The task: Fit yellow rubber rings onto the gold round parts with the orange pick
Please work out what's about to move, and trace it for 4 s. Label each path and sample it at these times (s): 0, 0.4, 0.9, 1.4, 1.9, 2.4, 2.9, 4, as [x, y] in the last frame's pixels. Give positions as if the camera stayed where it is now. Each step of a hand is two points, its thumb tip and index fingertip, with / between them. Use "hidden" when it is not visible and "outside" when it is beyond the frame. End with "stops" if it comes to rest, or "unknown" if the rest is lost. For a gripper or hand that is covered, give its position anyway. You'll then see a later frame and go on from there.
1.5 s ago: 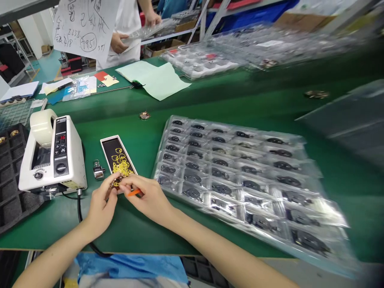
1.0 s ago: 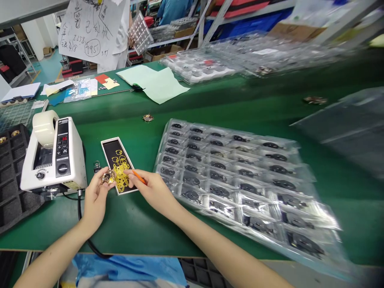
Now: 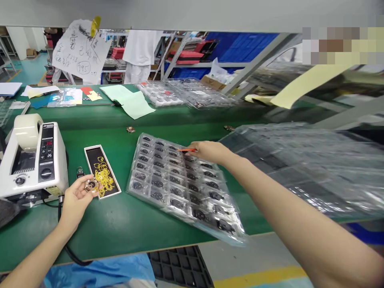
orange pick: [191, 150] [174, 151] [115, 181] [117, 184] [115, 184] [111, 185] [117, 188] [115, 189]
gold round watch case: [91, 186] [93, 187] [96, 188] [99, 188] [99, 188] [97, 187] [96, 184] [101, 188]
left hand: [99, 190]/[93, 177] [100, 193]/[96, 179] [104, 194]/[99, 179] [103, 198]/[101, 179] [103, 201]/[104, 180] [102, 187]/[100, 180] [98, 186]/[96, 175] [103, 192]/[104, 178]
right hand: [180, 149]/[188, 154] [161, 150]/[159, 155] [101, 185]/[103, 191] [103, 186]/[104, 192] [104, 185]/[105, 191] [100, 186]/[100, 189] [106, 184]/[104, 184] [108, 185]/[105, 188]

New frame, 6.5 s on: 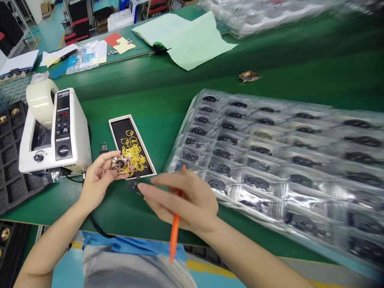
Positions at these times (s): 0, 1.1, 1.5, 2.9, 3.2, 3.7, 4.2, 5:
orange pick: [176, 216] [157, 160] [149, 161] [150, 184] [146, 186] [146, 187] [145, 189] [153, 199]
gold round watch case: [120, 164] [129, 168] [127, 166] [123, 176] [120, 175] [121, 175] [121, 175] [120, 183]
black round watch dial: [136, 187] [129, 167] [127, 166] hidden hidden hidden hidden hidden
left hand: [121, 168]/[122, 153] [131, 174]/[134, 157] [135, 170]/[131, 157] [130, 173]/[120, 168] [127, 175]/[128, 165] [127, 176]/[128, 166] [129, 177]/[128, 167] [131, 184]/[117, 184]
right hand: [143, 183]/[138, 186] [136, 164]/[137, 171] [134, 163]/[135, 170] [133, 170]/[124, 171] [130, 172]/[121, 173] [130, 172]/[123, 175] [129, 172]/[125, 174] [129, 183]/[131, 192]

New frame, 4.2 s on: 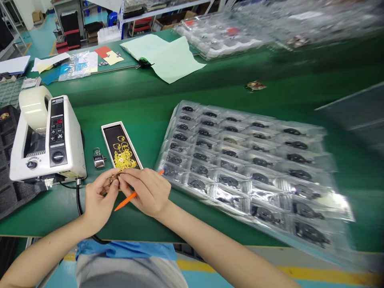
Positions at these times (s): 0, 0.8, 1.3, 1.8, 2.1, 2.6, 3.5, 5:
orange pick: [138, 192] [146, 201] [146, 195] [147, 186] [161, 184] [152, 180] [137, 184] [145, 198]
gold round watch case: [115, 180] [114, 189] [116, 185] [121, 191] [123, 188] [122, 190] [126, 214] [115, 246]
left hand: [123, 181]/[121, 171] [125, 188]/[112, 188] [124, 182]/[115, 186] [113, 181]/[124, 174] [93, 190]/[93, 180] [58, 183]/[61, 192] [115, 193]/[110, 213] [72, 226]/[56, 203]
right hand: [123, 177]/[119, 179] [123, 187]/[126, 196] [123, 183]/[133, 194] [120, 181]/[129, 194] [130, 181]/[138, 191] [132, 179]/[136, 186] [134, 198]/[130, 204] [130, 200]/[129, 209]

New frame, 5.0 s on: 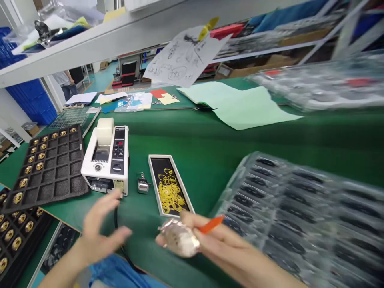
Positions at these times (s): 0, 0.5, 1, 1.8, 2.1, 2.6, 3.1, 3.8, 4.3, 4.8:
orange pick: [205, 229] [202, 139] [246, 164] [222, 218] [209, 239] [238, 238] [208, 239] [263, 219] [274, 219] [200, 228]
gold round watch case: [179, 238] [184, 138] [212, 140] stops
gold round watch case: hidden hidden hidden [166, 193] [164, 191] [171, 199] [171, 199] [169, 203] [166, 206] [169, 205]
left hand: [120, 222]/[116, 197] [47, 162]/[39, 167] unknown
right hand: [188, 221]/[180, 235] [187, 139]/[189, 140] [230, 151]/[219, 169] [200, 209]/[183, 207] [189, 228]/[173, 223] [202, 218]/[191, 209] [187, 219]/[175, 211] [235, 206]/[212, 205] [257, 209]/[222, 216] [185, 210]/[180, 213]

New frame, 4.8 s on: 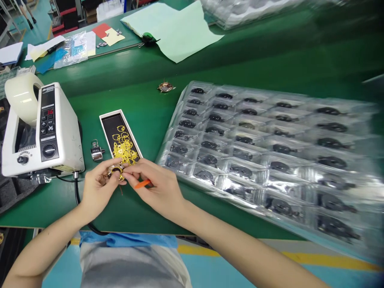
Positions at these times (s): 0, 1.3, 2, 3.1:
orange pick: [142, 185] [158, 161] [150, 173] [309, 155]
gold round watch case: [116, 173] [107, 158] [111, 155] [116, 167]
left hand: [123, 171]/[123, 161] [111, 165]/[111, 148] [111, 160]/[115, 146] [117, 174]/[121, 157]
right hand: [129, 172]/[125, 178] [131, 164]/[135, 165] [132, 179]/[131, 178] [309, 155]/[287, 150]

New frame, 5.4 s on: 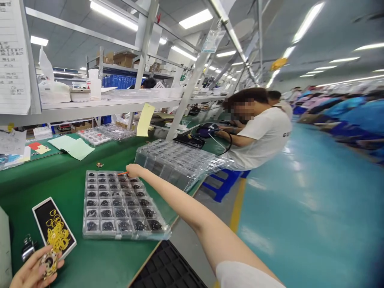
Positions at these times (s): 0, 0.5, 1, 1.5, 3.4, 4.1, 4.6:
orange pick: [122, 174] [69, 230] [75, 269] [81, 229] [79, 286] [72, 266] [71, 268]
gold round watch case: hidden [53, 243] [52, 256] [57, 249] [52, 259] [52, 264] [53, 266]
black round watch dial: hidden hidden [56, 259] [59, 249] hidden hidden hidden
right hand: [124, 174]/[125, 170] [66, 225]/[63, 233] [66, 260]/[54, 259] [63, 243]/[64, 250] [62, 274]/[57, 283] [60, 257]/[55, 258] [60, 259]/[56, 259]

